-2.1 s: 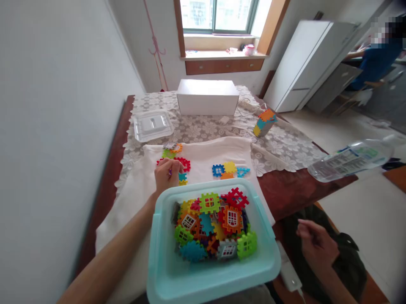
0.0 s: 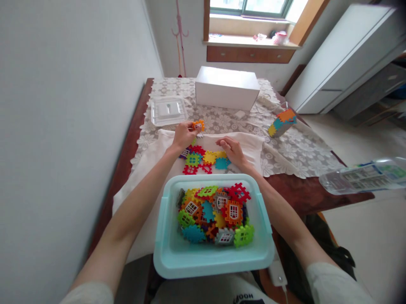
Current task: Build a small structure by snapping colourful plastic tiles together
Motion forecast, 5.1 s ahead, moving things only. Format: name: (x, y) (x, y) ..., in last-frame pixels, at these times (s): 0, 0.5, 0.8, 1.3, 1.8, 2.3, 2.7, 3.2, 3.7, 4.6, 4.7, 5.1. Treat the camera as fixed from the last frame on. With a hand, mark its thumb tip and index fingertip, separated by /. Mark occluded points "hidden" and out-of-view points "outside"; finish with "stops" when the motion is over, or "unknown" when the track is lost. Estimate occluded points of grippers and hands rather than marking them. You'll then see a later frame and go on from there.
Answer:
orange frame tile: (199, 126) (200, 132) (201, 137) (204, 145) (210, 145) stops
green window tile: hidden hidden hidden hidden hidden hidden (215, 149) (217, 155) (220, 151) (223, 199) stops
left hand: (202, 126)/(199, 129) (191, 150)/(191, 136) (196, 154)/(198, 145) (203, 156)/(204, 150) (199, 153)/(203, 150) (199, 152)/(204, 153) (204, 165)/(205, 150) (201, 168)/(202, 151) (203, 162)/(203, 159) (204, 163)/(205, 157) stops
right hand: (220, 141)/(216, 145) (208, 158)/(205, 149) (206, 157)/(204, 152) (205, 158)/(203, 149) (210, 151)/(209, 147) (210, 154)/(216, 151) (212, 154)/(220, 153) (211, 161)/(214, 155) (213, 158)/(217, 152) (243, 140)/(216, 151) (217, 149)/(210, 147) (209, 158)/(206, 152)

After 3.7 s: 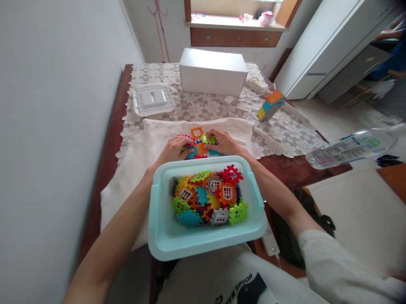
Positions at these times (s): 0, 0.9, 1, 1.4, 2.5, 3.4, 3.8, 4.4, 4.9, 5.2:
solid orange tile: hidden hidden hidden (202, 149) (207, 142) (211, 143) (213, 139) (216, 137) (217, 137) (232, 132)
green window tile: (210, 139) (215, 182) stops
left hand: (194, 151)/(194, 149) (195, 152)/(195, 146) (195, 151)/(195, 145) (197, 153)/(197, 144) (196, 152)/(198, 147) (197, 151)/(192, 149) (193, 148)/(196, 144) (184, 146)/(189, 140) (196, 152)/(195, 140) (195, 156)/(196, 139)
right hand: (204, 147)/(207, 141) (231, 122)/(205, 137) (206, 135)/(200, 135) (200, 147)/(196, 141) (204, 147)/(200, 138) (207, 150)/(201, 141) (207, 145)/(203, 137) (210, 142)/(209, 135) (208, 141)/(210, 133) (240, 132)/(223, 132)

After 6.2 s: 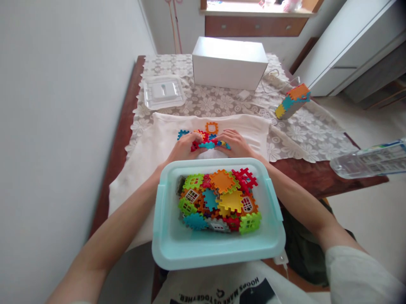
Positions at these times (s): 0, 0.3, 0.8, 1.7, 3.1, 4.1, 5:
blue window tile: (214, 140) (214, 140) (214, 140) (216, 138) (216, 141) (220, 132) (208, 147)
solid light blue tile: (207, 145) (213, 139) (246, 199) stops
red window tile: (216, 150) (221, 157) (232, 170) stops
left hand: (204, 150)/(201, 146) (201, 149)/(204, 140) (200, 148)/(199, 133) (202, 148)/(202, 138) (203, 155)/(209, 143) (206, 147)/(204, 137) (200, 179)/(201, 165)
right hand: (214, 149)/(213, 145) (217, 140)/(219, 140) (249, 152)/(230, 152) (219, 139)/(216, 138) (229, 136)/(225, 131) (227, 136)/(222, 128) (230, 131)/(235, 122)

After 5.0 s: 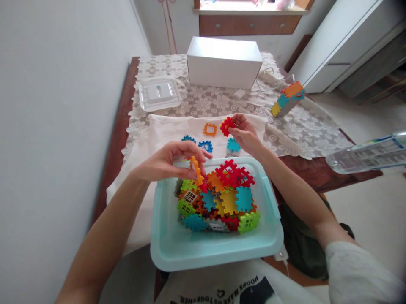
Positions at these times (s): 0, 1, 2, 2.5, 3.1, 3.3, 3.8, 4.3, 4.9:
orange frame tile: (210, 129) (210, 129) (207, 135) (205, 138) hidden hidden hidden (209, 142) (219, 128)
blue window tile: (205, 147) (205, 147) (209, 146) (212, 148) (214, 143) (214, 145) (215, 147) (219, 141) (228, 126)
purple tile: hidden (188, 149) (198, 144) (199, 149) (198, 147) (196, 144) (198, 144) (195, 141) (190, 154)
dark blue tile: (188, 140) hidden (190, 147) (192, 151) (191, 148) (189, 147) (187, 148) (192, 150) (199, 152)
left hand: (197, 180)/(198, 166) (197, 151)/(198, 138) (201, 152)/(201, 138) (203, 154)/(205, 149) (203, 151)/(202, 145) (201, 147)/(199, 142) (199, 147)/(199, 139) (200, 144)/(195, 138) (179, 155)/(188, 149)
right hand: (226, 130)/(232, 121) (214, 157)/(204, 149) (212, 152)/(207, 141) (213, 156)/(204, 146) (212, 152)/(207, 136) (215, 152)/(209, 139) (212, 153)/(210, 143) (215, 144)/(211, 140) (222, 130)/(220, 127)

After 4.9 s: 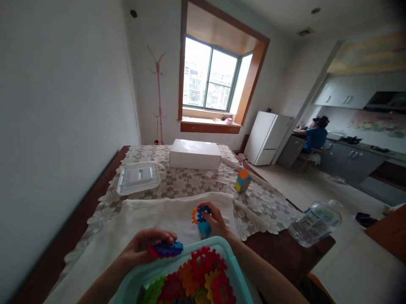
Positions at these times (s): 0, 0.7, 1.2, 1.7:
dark blue tile: (176, 247) (167, 254) hidden hidden
left hand: (153, 255)/(164, 242) (144, 259)/(144, 269) unknown
right hand: (200, 213)/(198, 209) (211, 270)/(199, 260) (204, 247)/(199, 250) (186, 248)/(179, 227)

